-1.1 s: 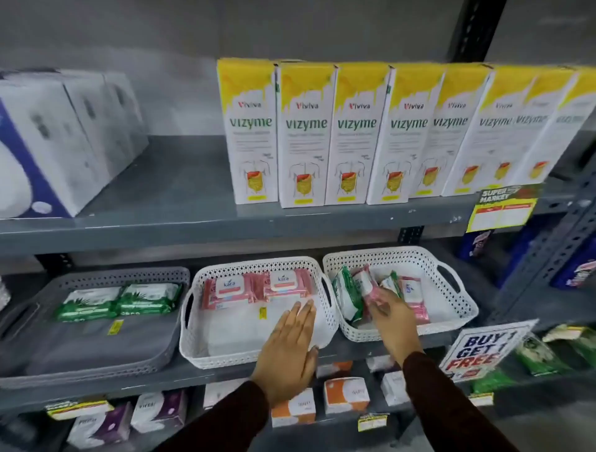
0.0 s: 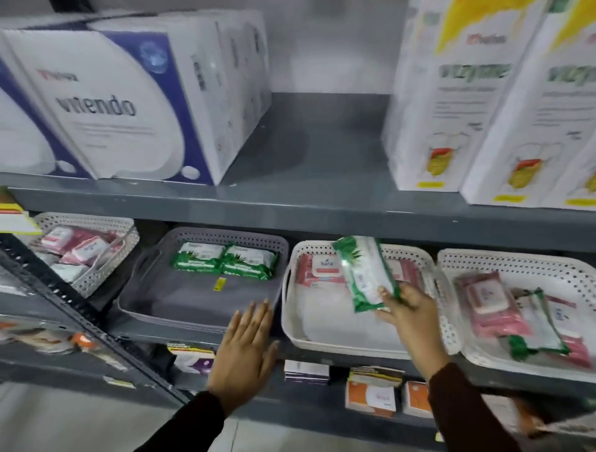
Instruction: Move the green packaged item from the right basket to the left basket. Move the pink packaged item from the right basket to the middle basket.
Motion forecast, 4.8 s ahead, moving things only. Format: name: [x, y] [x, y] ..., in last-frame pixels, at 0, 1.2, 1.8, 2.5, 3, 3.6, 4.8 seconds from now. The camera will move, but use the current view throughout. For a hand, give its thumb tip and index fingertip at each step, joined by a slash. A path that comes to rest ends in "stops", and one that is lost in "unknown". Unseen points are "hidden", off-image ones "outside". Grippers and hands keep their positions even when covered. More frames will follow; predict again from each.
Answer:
green wet wipes pack: [366, 272] [242, 280] stops
pink Kara wipes pack: [493, 304] [493, 304] [477, 300] [395, 290] [395, 300] stops
green wet wipes pack: [536, 324] [536, 324] [536, 324] [536, 324] [526, 317] [413, 264] [192, 272]
left hand: [275, 341]/[269, 309] [340, 357]/[339, 324] [353, 365]/[349, 333] [378, 367]/[373, 337] [429, 376]/[422, 342] [308, 363]/[305, 330] [325, 359]/[323, 328]
right hand: [380, 294]/[379, 282] [472, 302]/[467, 291] [463, 299]/[489, 306] [389, 306]/[395, 279] [508, 330]/[554, 307] [392, 279]/[433, 256] [467, 311]/[484, 301]

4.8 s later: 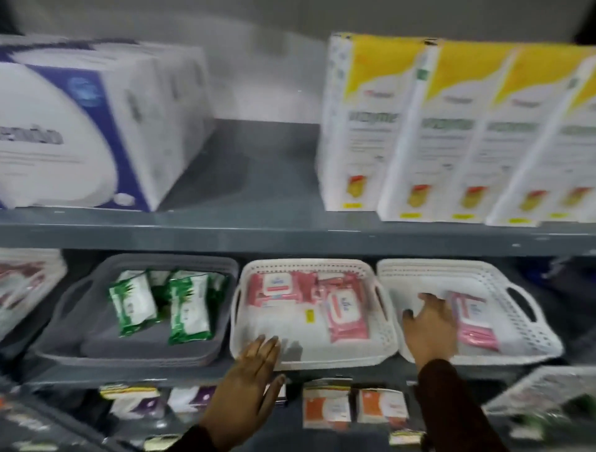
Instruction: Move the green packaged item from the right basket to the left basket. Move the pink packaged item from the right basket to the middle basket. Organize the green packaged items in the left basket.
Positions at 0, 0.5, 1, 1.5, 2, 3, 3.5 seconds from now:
pink Kara wipes pack: [345, 311] [345, 311] [345, 311] [340, 304] [336, 318] [326, 315] [326, 315]
green wet wipes pack: [134, 302] [134, 302] [134, 302] [134, 302] [134, 302] [142, 312] [136, 314]
pink Kara wipes pack: [473, 320] [473, 304] [288, 305] [300, 320] [291, 318] [278, 318] [278, 318]
left hand: [283, 377]/[280, 346] [313, 381]/[305, 353] [288, 362]/[282, 364] [289, 320]/[306, 301] [289, 325]/[290, 310] [119, 310]/[151, 290] [122, 315]/[139, 291]
right hand: [409, 316]/[422, 305] [469, 316]/[496, 303] [293, 328]/[295, 300] [338, 317]/[347, 294] [357, 327]/[327, 305] [173, 315]/[195, 288] [200, 326]/[167, 298]

